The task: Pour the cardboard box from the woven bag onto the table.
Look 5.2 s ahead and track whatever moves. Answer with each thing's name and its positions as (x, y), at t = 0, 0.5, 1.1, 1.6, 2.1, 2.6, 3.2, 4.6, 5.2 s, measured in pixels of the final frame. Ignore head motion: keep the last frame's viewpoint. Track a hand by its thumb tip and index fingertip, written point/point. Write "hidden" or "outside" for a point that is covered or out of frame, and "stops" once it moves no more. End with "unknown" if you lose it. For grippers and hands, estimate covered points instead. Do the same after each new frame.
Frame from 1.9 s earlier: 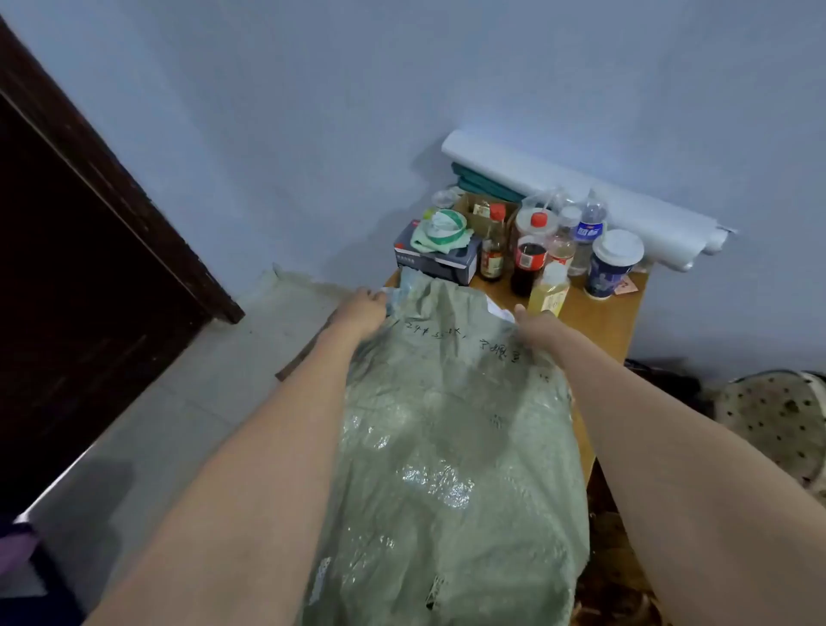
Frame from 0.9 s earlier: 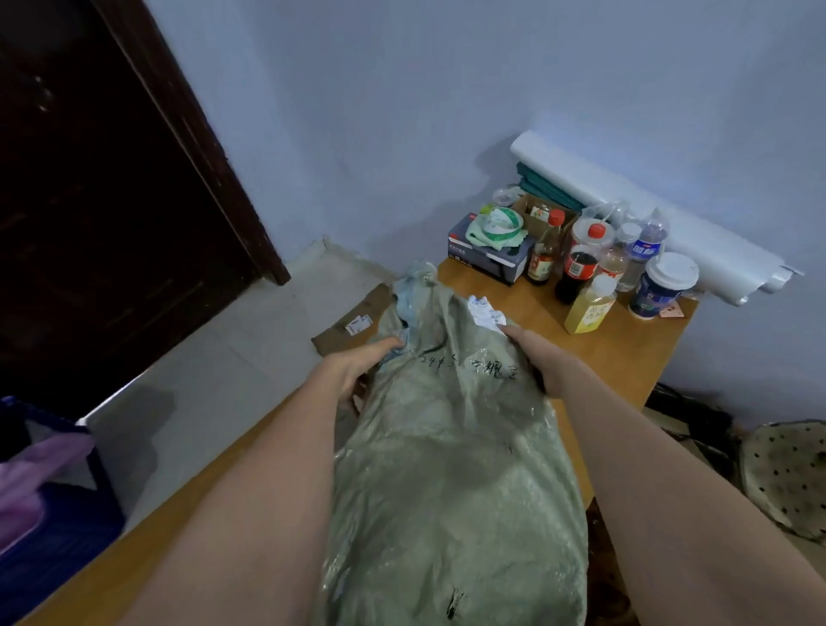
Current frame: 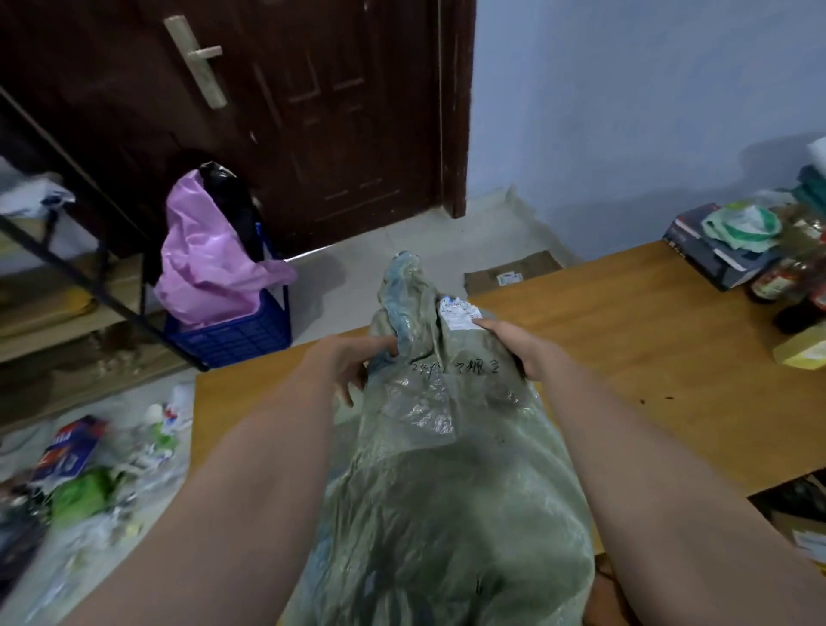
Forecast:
green woven bag: (452, 478) (395, 483) (407, 447) (401, 447) (358, 418) (348, 429) (347, 421) (349, 412) (342, 410)
left hand: (401, 355)/(385, 356) (333, 393)/(327, 394) (362, 307)/(326, 320) (329, 311)/(336, 309) (295, 271)/(312, 281) (335, 285)/(342, 268) (298, 260)/(305, 257) (386, 274)/(382, 253) (386, 243)/(378, 207)
right hand: (464, 321)/(471, 347) (399, 363)/(451, 338) (435, 325)/(443, 359) (452, 326)/(455, 337) (399, 231)/(386, 226) (318, 263)/(365, 257) (359, 263)/(362, 224) (316, 255)/(352, 171) (339, 211)/(334, 111)

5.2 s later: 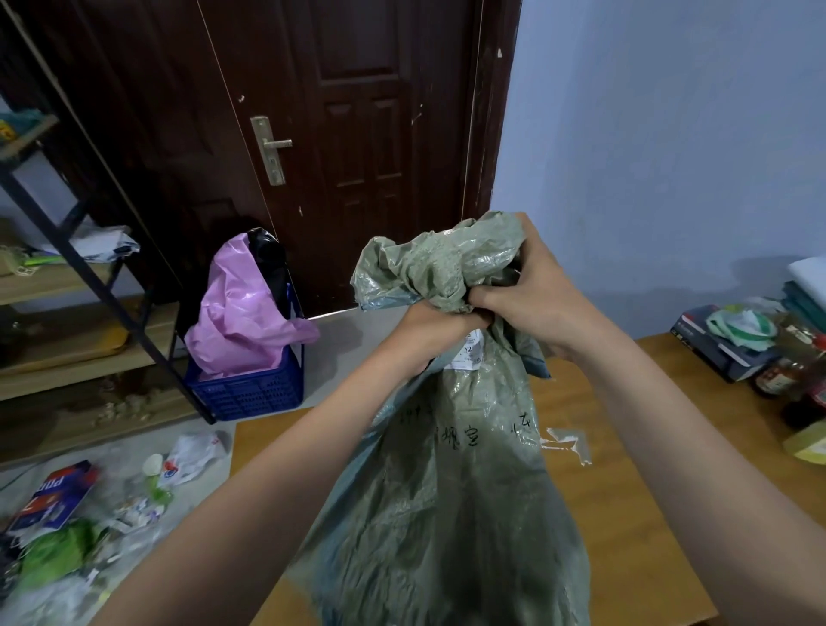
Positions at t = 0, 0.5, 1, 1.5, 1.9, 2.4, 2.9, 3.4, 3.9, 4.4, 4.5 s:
green woven bag: (452, 452) (475, 419) (471, 423) (452, 428) (450, 459) (457, 450) (461, 450) (453, 446) (469, 439) (490, 410) (492, 402)
left hand: (489, 318)/(485, 291) (505, 295)/(501, 287) (531, 358)/(499, 305) (483, 346)/(486, 317) (492, 354)/(491, 328) (505, 339)/(469, 270) (497, 360)/(500, 309) (485, 338)/(481, 308) (508, 356)/(465, 277) (521, 308)/(474, 228) (525, 299)/(477, 216)
right hand: (471, 293)/(477, 227) (505, 253)/(506, 197) (498, 257)/(504, 239) (503, 263)/(518, 177) (460, 299)/(457, 296) (493, 297)/(501, 307) (487, 287)/(485, 284) (458, 278)/(483, 256) (477, 286)/(496, 261) (475, 213)/(496, 187) (476, 201)/(500, 174)

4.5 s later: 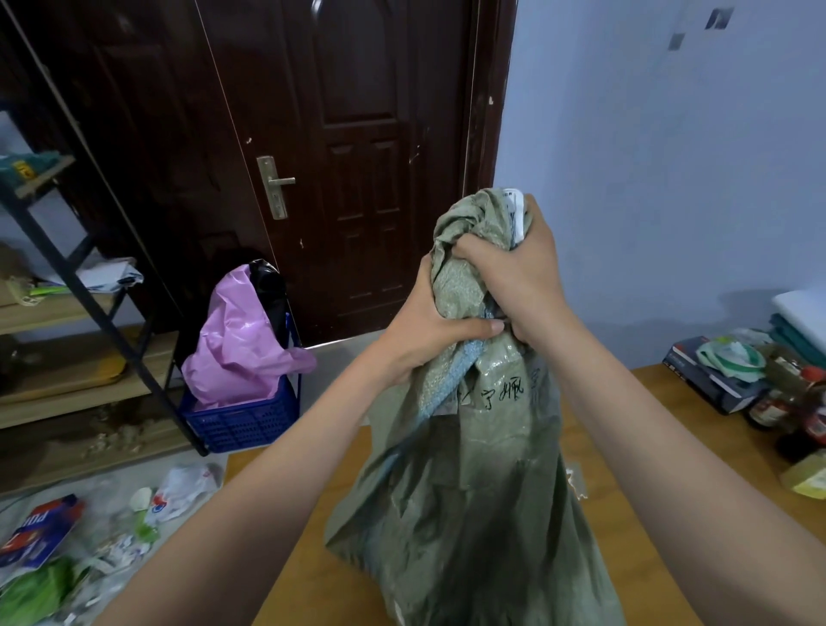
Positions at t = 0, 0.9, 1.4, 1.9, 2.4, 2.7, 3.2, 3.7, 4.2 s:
green woven bag: (475, 432) (470, 439) (466, 439) (464, 446) (469, 440) (470, 438) (461, 428) (461, 433) (466, 409)
left hand: (504, 333)/(461, 255) (483, 326)/(455, 269) (472, 314)/(454, 277) (479, 341)/(458, 297) (477, 369)/(442, 281) (481, 340)/(444, 270) (460, 314)/(431, 279) (428, 285)/(447, 304) (467, 319)/(450, 278)
right hand: (457, 242)/(479, 218) (452, 239)/(477, 221) (438, 256)/(455, 202) (437, 306)/(456, 253) (461, 282)/(465, 278) (459, 270)/(455, 278) (454, 240)/(464, 237) (435, 307)/(466, 261) (447, 258)/(469, 232)

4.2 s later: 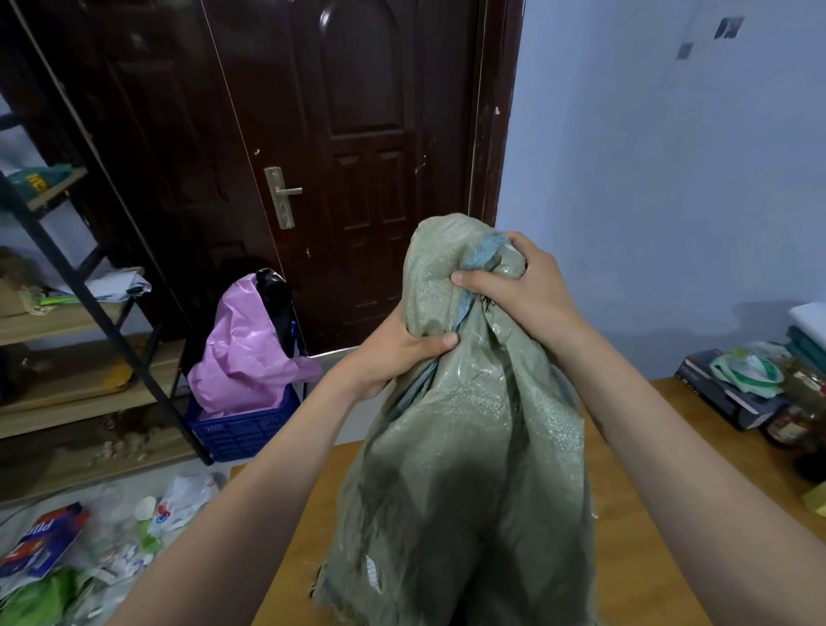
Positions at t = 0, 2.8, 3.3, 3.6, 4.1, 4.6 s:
green woven bag: (471, 432) (480, 382) (495, 372) (504, 373) (506, 370) (471, 378)
left hand: (472, 339)/(455, 295) (467, 296)/(432, 220) (470, 261)/(425, 199) (470, 263)/(428, 205) (465, 251)/(450, 225) (463, 247)/(463, 238)

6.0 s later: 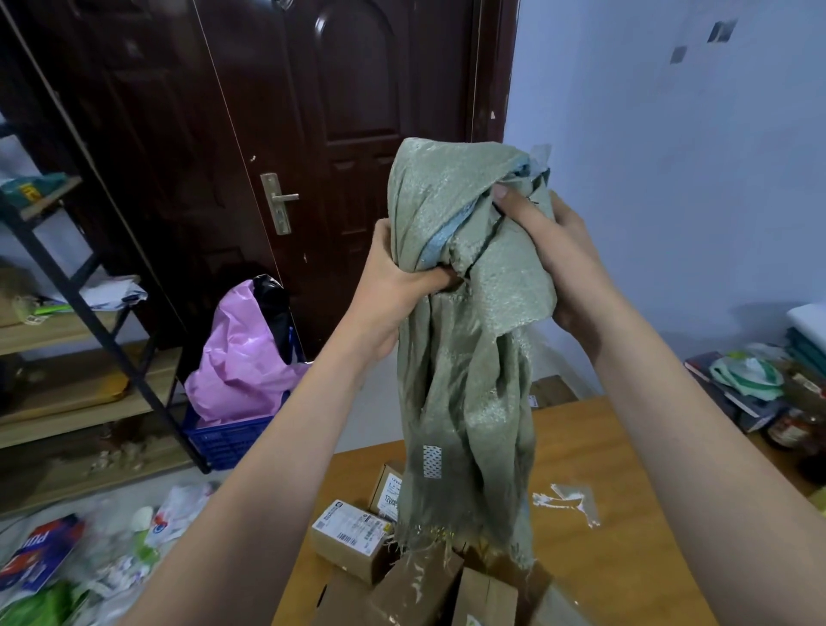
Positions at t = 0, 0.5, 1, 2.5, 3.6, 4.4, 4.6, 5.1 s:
green woven bag: (467, 329) (471, 325) (459, 338) (475, 308) (438, 326) (474, 325) (461, 333) (443, 345)
left hand: (454, 279)/(422, 229) (468, 253)/(443, 212) (453, 243)/(430, 205) (488, 284)/(416, 207) (454, 250)/(419, 236) (478, 317)/(433, 239) (476, 301)/(414, 213) (466, 279)/(411, 227)
right hand: (494, 190)/(495, 192) (500, 185)/(476, 205) (453, 272)/(474, 150) (515, 196)/(484, 212) (440, 308)/(472, 180) (495, 242)/(481, 240) (491, 240)/(478, 250) (449, 322)/(482, 207)

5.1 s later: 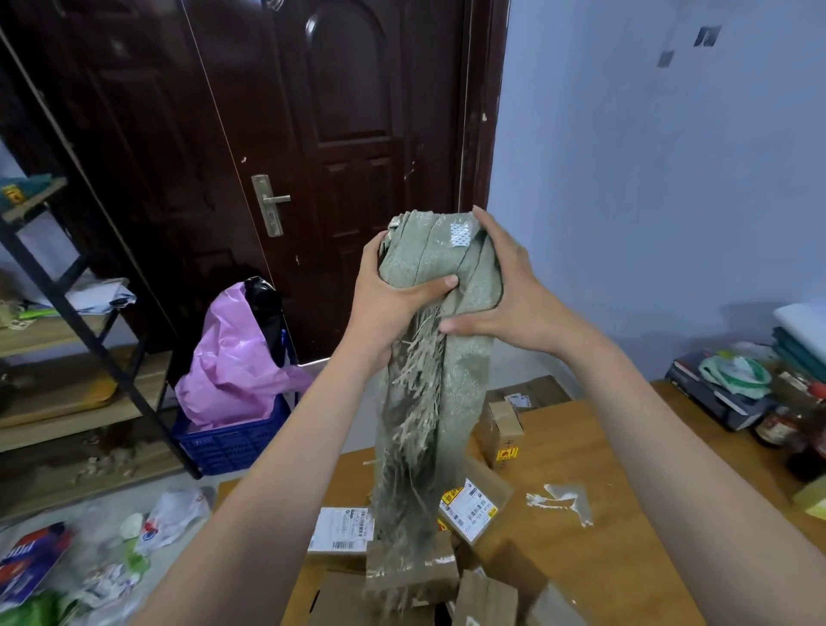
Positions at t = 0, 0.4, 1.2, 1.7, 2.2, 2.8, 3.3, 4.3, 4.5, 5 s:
green woven bag: (435, 348) (449, 336) (451, 330) (448, 330) (464, 318) (463, 320) (470, 323) (659, 361) (689, 379) (717, 417)
left hand: (457, 282)/(402, 230) (460, 345)/(410, 234) (456, 321)/(412, 266) (462, 333)/(420, 259) (463, 341)/(426, 282) (453, 347)/(426, 283) (468, 333)/(431, 279) (660, 389)/(615, 322) (690, 403)/(649, 338) (713, 435)/(685, 385)
right hand: (441, 325)/(473, 210) (472, 304)/(478, 239) (475, 276)/(505, 241) (463, 335)/(477, 245) (481, 307)/(492, 255) (472, 296)/(488, 278) (473, 355)/(501, 269) (662, 377)/(702, 345) (691, 393)/(725, 372) (716, 430)/(767, 426)

